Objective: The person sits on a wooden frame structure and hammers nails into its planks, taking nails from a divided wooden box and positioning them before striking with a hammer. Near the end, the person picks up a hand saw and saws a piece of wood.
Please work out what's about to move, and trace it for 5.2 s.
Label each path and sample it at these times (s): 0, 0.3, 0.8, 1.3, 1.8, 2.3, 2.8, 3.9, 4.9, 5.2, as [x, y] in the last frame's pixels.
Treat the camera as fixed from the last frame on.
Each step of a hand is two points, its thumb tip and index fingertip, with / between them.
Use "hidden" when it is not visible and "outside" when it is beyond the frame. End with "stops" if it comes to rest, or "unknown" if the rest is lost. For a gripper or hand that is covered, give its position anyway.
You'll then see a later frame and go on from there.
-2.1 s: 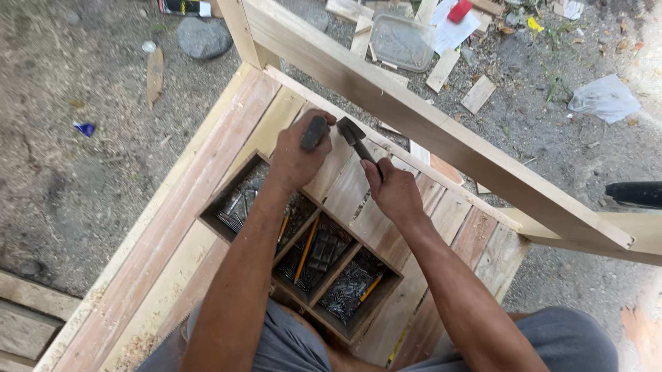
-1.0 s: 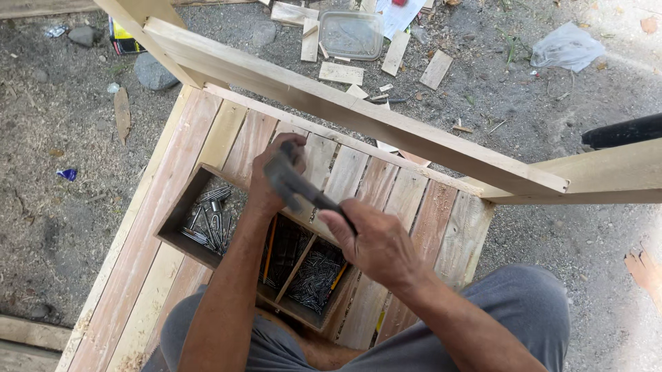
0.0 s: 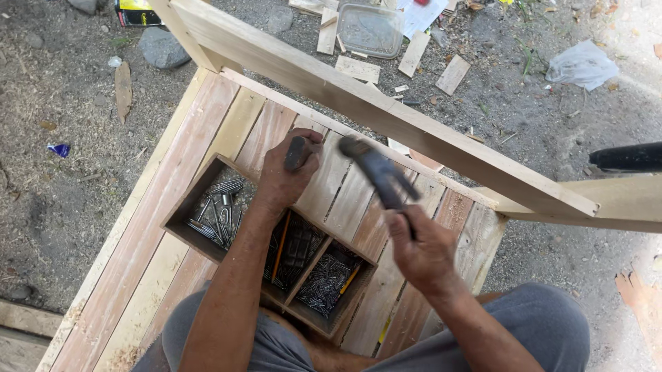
black-handled claw hammer: [387, 189] [380, 163] [363, 155] [367, 143] [343, 134] [314, 113] [308, 121] [283, 94] [412, 178] [404, 176]
metal nail punch: [299, 152] [303, 152] [316, 162] [287, 168] [269, 167] [271, 165] [273, 162] [271, 162] [340, 189] [345, 195]
left hand: [315, 158]/[317, 143] [320, 155]/[320, 139] [326, 158]/[327, 142] [301, 157]/[291, 142] [278, 157]/[264, 143] [282, 156]/[263, 139] [283, 153]/[265, 137] [283, 156]/[262, 136] [357, 185]/[356, 171] [359, 190]/[350, 171]
right hand: [391, 218]/[391, 214] [379, 181]/[382, 174] [367, 174]/[377, 185] [368, 166]/[375, 169] [340, 155]/[348, 152] [307, 130]/[318, 131] [310, 134]/[325, 141] [287, 115]/[303, 119] [412, 195]/[420, 194] [408, 203]/[413, 194]

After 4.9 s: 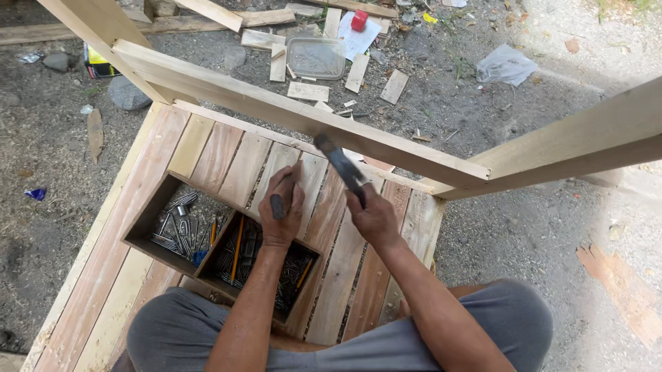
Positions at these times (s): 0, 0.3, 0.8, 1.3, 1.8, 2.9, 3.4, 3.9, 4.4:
black-handled claw hammer: [346, 174] [338, 172] [339, 172] [362, 184] [383, 196] [395, 205] [390, 199] [420, 208] [407, 207]
metal nail punch: [284, 191] [288, 195] [298, 197] [307, 200] [319, 209] [363, 232] [356, 219] [368, 216] [364, 214]
left hand: [299, 185]/[297, 173] [300, 189]/[290, 174] [304, 189]/[300, 175] [326, 191]/[320, 178] [333, 202]/[331, 194] [371, 221]/[365, 203] [371, 213]/[371, 201] [385, 210]/[378, 198] [382, 210]/[375, 198]
right hand: [347, 188]/[357, 187] [343, 194]/[350, 188] [344, 189]/[355, 196] [369, 204]/[379, 214] [386, 216]/[393, 223] [396, 221]/[403, 220] [395, 212]/[404, 219] [421, 222]/[427, 234] [408, 218]/[416, 228]

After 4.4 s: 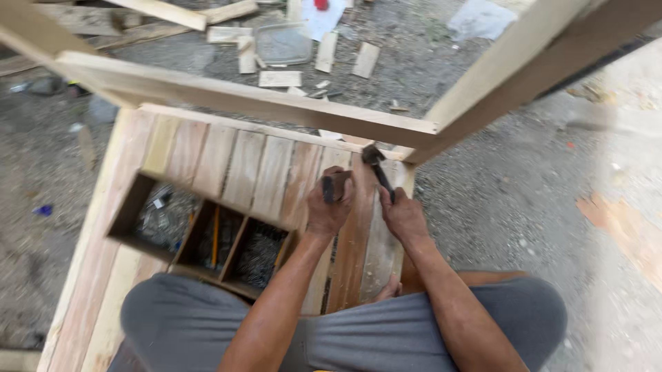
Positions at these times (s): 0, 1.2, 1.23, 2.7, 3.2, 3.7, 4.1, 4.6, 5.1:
black-handled claw hammer: [382, 177] [259, 193] [261, 193] [541, 280] outside outside outside outside outside
divided wooden nail box: [203, 236] [206, 227] [206, 227] [430, 267] outside outside outside outside outside
reddish-brown rectangular block: hidden [202, 194] [207, 192] [456, 211] outside outside outside outside outside
left hand: [349, 181]/[342, 170] [215, 209]/[199, 203] [218, 208]/[201, 202] [436, 230]/[439, 203] outside outside outside outside outside
right hand: [383, 186]/[395, 196] [270, 216]/[275, 208] [274, 219]/[280, 209] [529, 334]/[524, 327] outside outside outside outside outside

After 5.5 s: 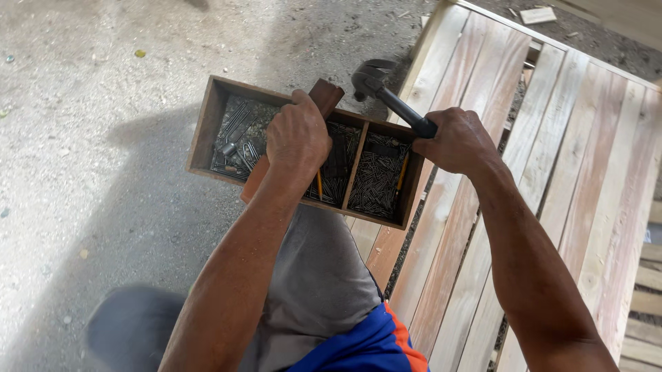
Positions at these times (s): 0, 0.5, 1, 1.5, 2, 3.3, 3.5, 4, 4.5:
black-handled claw hammer: [395, 104] [500, 121] [527, 108] [506, 103] [501, 111] [536, 83] [527, 79] [576, 92] [559, 111]
divided wooden nail box: [306, 152] [400, 139] [438, 122] [431, 126] [426, 134] [466, 112] [455, 116] [443, 126] [443, 126]
reddish-brown rectangular block: [302, 126] [406, 116] [452, 95] [446, 100] [441, 109] [471, 96] [458, 100] [489, 103] [487, 86]
left hand: [313, 125]/[298, 108] [426, 117]/[421, 98] [467, 101]/[465, 82] [461, 93]/[463, 84] [458, 100]/[462, 85] [493, 104]/[491, 79] [477, 100]/[476, 82] [508, 108]/[505, 77] [507, 132]/[500, 132]
right hand: [416, 148]/[423, 142] [505, 164]/[508, 158] [525, 125]/[532, 125] [505, 124]/[528, 108] [503, 129]/[522, 116] [541, 104]/[544, 98] [533, 98]/[534, 94] [561, 95]/[560, 106] [547, 119]/[547, 130]

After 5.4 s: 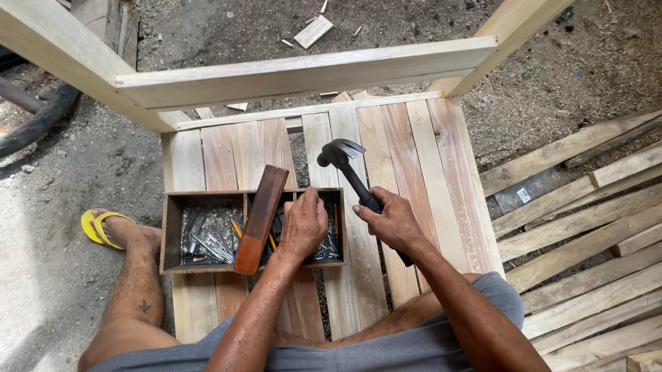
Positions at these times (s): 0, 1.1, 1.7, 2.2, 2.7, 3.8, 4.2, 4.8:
black-handled claw hammer: [358, 186] [463, 139] [463, 133] [464, 131] [471, 128] [453, 132] [457, 129] [479, 130]
left hand: [321, 202]/[318, 198] [436, 107]/[434, 105] [437, 116]/[437, 111] [431, 118]/[436, 112] [440, 113]/[444, 108] [431, 136]/[430, 129] [429, 124]/[430, 122] [423, 122]/[428, 116]
right hand: [355, 207]/[362, 208] [457, 149]/[459, 162] [465, 146]/[457, 161] [464, 144]/[455, 161] [470, 145]/[460, 160] [454, 147]/[447, 164] [457, 145]/[448, 159] [469, 139]/[462, 148]

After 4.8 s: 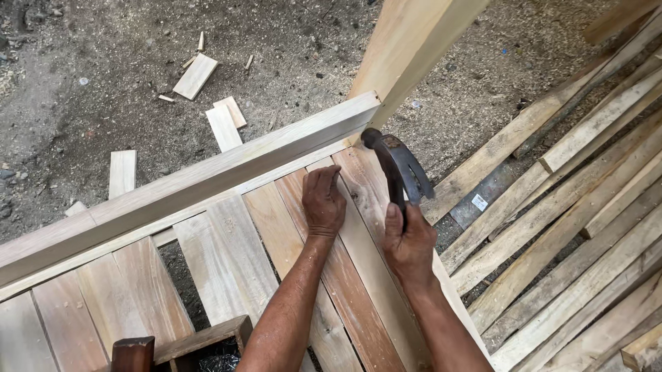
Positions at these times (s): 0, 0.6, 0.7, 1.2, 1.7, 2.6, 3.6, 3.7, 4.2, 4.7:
black-handled claw hammer: [395, 182] [381, 175] [383, 175] [370, 180] [363, 204] [118, 317] [80, 286] [79, 285] [74, 289] [75, 294]
left hand: [334, 175]/[338, 167] [332, 171]/[318, 158] [332, 171]/[323, 158] [324, 173]/[324, 165] [330, 184]/[328, 179] [163, 318]/[167, 311] [56, 274]/[52, 269] [59, 275]/[54, 267] [53, 277]/[42, 272] [37, 291]/[18, 280]
right hand: [385, 201]/[384, 204] [381, 195]/[382, 210] [379, 191]/[382, 205] [370, 191]/[378, 209] [361, 216]/[367, 230] [121, 341]/[164, 332] [78, 301]/[121, 297] [82, 302]/[123, 299] [76, 310]/[113, 304] [56, 316]/[95, 298]

